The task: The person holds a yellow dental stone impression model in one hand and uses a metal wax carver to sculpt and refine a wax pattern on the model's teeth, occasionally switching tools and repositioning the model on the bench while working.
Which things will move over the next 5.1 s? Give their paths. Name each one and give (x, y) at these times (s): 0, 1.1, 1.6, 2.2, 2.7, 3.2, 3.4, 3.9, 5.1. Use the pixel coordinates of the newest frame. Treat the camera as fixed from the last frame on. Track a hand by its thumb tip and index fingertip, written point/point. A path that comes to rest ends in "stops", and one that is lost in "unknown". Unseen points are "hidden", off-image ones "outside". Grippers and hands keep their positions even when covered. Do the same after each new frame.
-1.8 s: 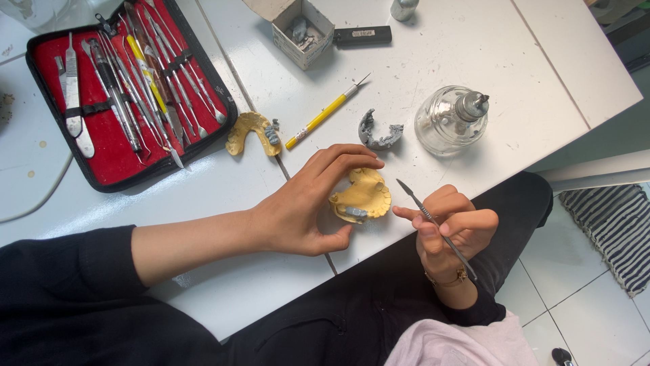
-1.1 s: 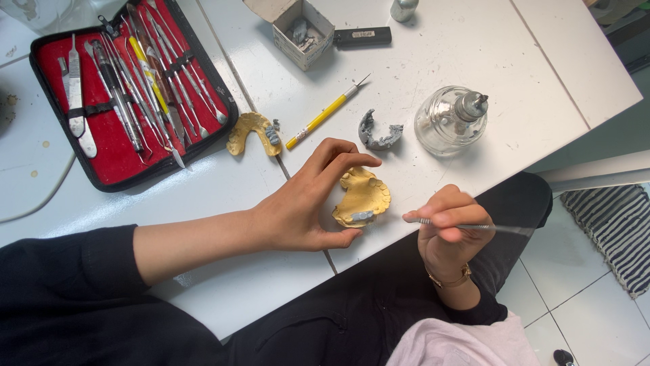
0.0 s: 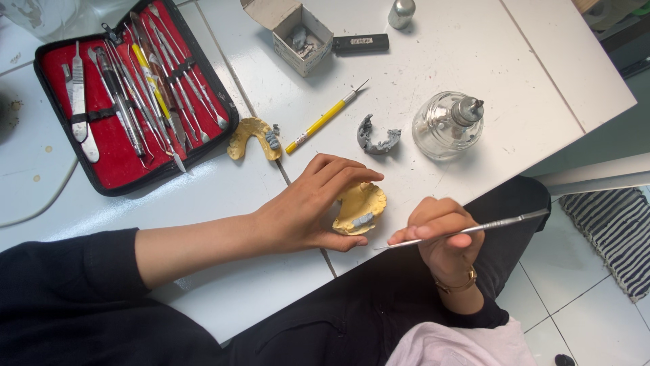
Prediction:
yellow full dental model with blue wax: (361, 207) (331, 204) (323, 200) (311, 199) (309, 198) (309, 196) (299, 197) (310, 241) (308, 290)
metal wax carver: (465, 232) (448, 284) (453, 293) (449, 300) (447, 295) (446, 297) (473, 313) (538, 166) (317, 165)
left hand: (359, 247)/(377, 179) (342, 261)/(359, 168) (334, 258)/(357, 160) (321, 260)/(348, 161) (318, 259)/(347, 155) (319, 258)/(347, 156) (309, 264)/(340, 151) (306, 296)/(344, 202) (293, 343)/(347, 267)
right hand: (465, 242)/(424, 235) (383, 245)/(423, 241) (381, 244)/(425, 240) (371, 251)/(418, 243) (374, 247)/(419, 238) (371, 250)/(417, 243) (394, 255)/(446, 249) (437, 164)/(461, 171) (300, 127)/(285, 101)

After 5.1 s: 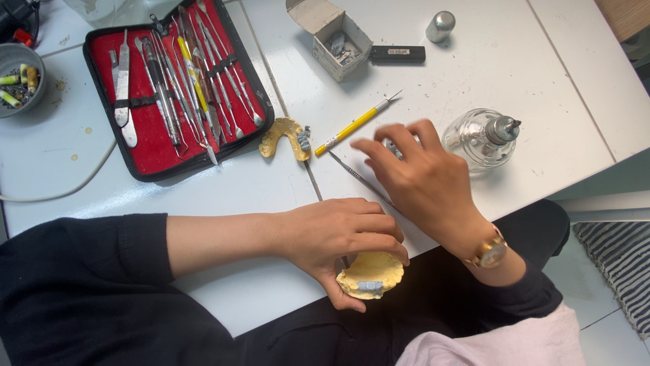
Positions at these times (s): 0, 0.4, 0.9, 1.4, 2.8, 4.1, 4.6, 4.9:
yellow full dental model with blue wax: (370, 274) (373, 274) (383, 250) (386, 225) stops
yellow-handled carving tool: (356, 124) (360, 131) (542, 225) (433, 284) (434, 281) (445, 278) (439, 280) (434, 278)
left hand: (358, 310)/(398, 261) (362, 307)/(405, 262) (378, 285)/(413, 233) (388, 262)/(411, 204) (384, 259)/(410, 204) (388, 255)/(413, 200) (384, 259)/(411, 207) (383, 258)/(410, 206)
right hand: (371, 162)/(364, 144) (375, 136)/(360, 124) (465, 204)/(518, 201) (405, 273)/(425, 267) (404, 260)/(425, 258) (421, 262)/(441, 256) (411, 259)/(438, 254) (408, 256)/(435, 252)

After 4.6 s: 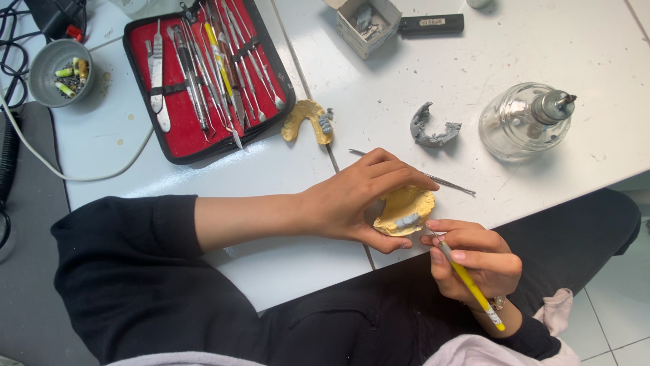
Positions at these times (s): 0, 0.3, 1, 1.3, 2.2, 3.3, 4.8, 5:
yellow full dental model with blue wax: (405, 210) (404, 209) (404, 208) (401, 208) (399, 208) (402, 209) (400, 205) (397, 222)
yellow-handled carving tool: (463, 274) (460, 273) (461, 274) (461, 272) (459, 271) (451, 279) (508, 259) (543, 192)
left hand: (400, 247)/(433, 189) (398, 246)/(432, 188) (400, 247)/(431, 187) (398, 246)/(430, 187) (395, 245)/(427, 186) (398, 247)/(428, 187) (397, 241)/(428, 183) (389, 256)/(429, 202)
right hand: (432, 249)/(464, 246) (429, 246)/(460, 243) (430, 247)/(459, 243) (428, 247)/(456, 243) (424, 245)/(452, 241) (417, 253)/(445, 253) (471, 230)/(497, 225) (471, 192)/(495, 183)

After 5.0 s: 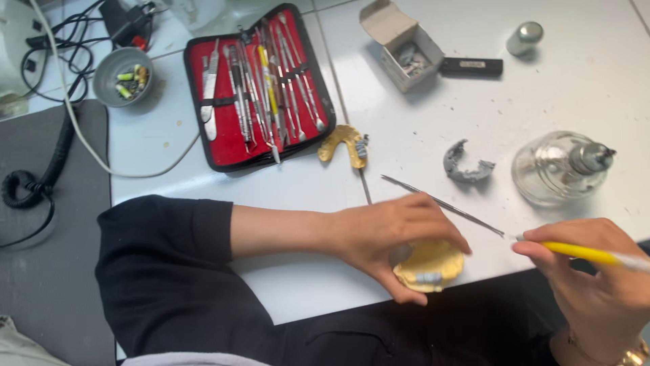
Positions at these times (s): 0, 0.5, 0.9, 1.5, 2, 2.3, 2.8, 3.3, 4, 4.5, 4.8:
yellow full dental model with blue wax: (430, 266) (416, 272) (415, 272) (416, 274) (423, 276) (441, 273) (446, 269) (440, 266) (440, 262) (437, 260) (435, 256)
metal wax carver: (445, 205) (434, 190) (431, 193) (468, 192) (569, 271) (587, 270) (589, 277) (581, 274) (567, 282) (561, 273) (561, 270)
yellow-handled carving tool: (577, 251) (447, 181) stops
left hand: (417, 299)/(464, 251) (400, 300)/(451, 259) (400, 300)/(451, 261) (400, 302)/(450, 264) (412, 308)/(455, 261) (433, 310)/(475, 260) (441, 310)/(478, 252) (434, 306)/(473, 249) (433, 300)/(474, 248) (428, 295)/(470, 245) (426, 291)/(467, 240)
right hand: (505, 244)/(531, 239) (442, 198)/(454, 188) (441, 196)/(449, 185) (470, 203)/(481, 193) (539, 269)/(568, 255) (575, 272)/(597, 255) (573, 264)/(576, 246) (569, 260)/(553, 238) (549, 255)/(541, 243) (544, 250)/(531, 226) (541, 243)/(517, 226)

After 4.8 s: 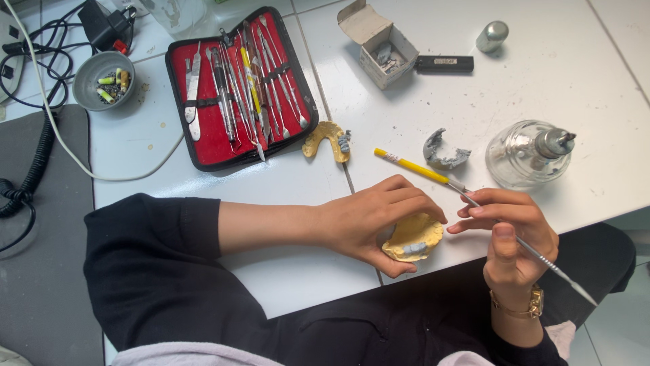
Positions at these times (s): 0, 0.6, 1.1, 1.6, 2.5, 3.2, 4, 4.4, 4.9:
metal wax carver: (522, 242) (510, 253) (526, 263) (524, 264) (510, 256) (506, 266) (513, 264) stops
left hand: (406, 270)/(441, 220) (409, 275)/(440, 225) (416, 276)/(448, 226) (418, 277)/(449, 227) (408, 271)/(438, 215) stops
right hand: (503, 218)/(483, 205) (465, 222)/(486, 214) (474, 223)/(500, 230) (475, 224)/(499, 234) (464, 219)/(482, 227) (457, 227)/(482, 233) (462, 227)/(474, 218) (464, 228)/(469, 218) (464, 229)/(464, 215)

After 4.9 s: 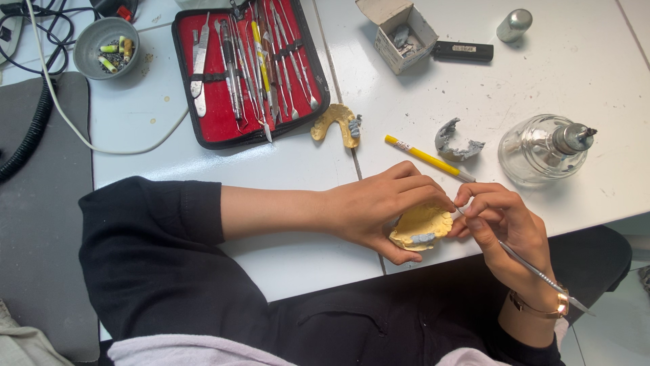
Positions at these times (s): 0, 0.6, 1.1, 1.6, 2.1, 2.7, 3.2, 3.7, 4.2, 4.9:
metal wax carver: (519, 258) (521, 255) (523, 248) (529, 250) (525, 257) (529, 259) (532, 260) (535, 265) (549, 263) (554, 268)
left hand: (412, 261)/(444, 203) (413, 261)/(445, 205) (413, 260)/(448, 207) (413, 263)/(445, 208) (412, 261)/(452, 212) (412, 260)/(455, 207) (409, 260)/(457, 204) (410, 260)/(457, 203) (410, 259)/(462, 202) (408, 260)/(461, 207)
right hand: (471, 220)/(472, 206) (472, 219)/(465, 208) (467, 218)/(463, 204) (472, 220)/(465, 209) (470, 224)/(468, 216) (469, 216)/(483, 209) (473, 218)/(469, 207) (481, 220)/(464, 219) (503, 231)/(469, 214) (567, 241)/(482, 203)

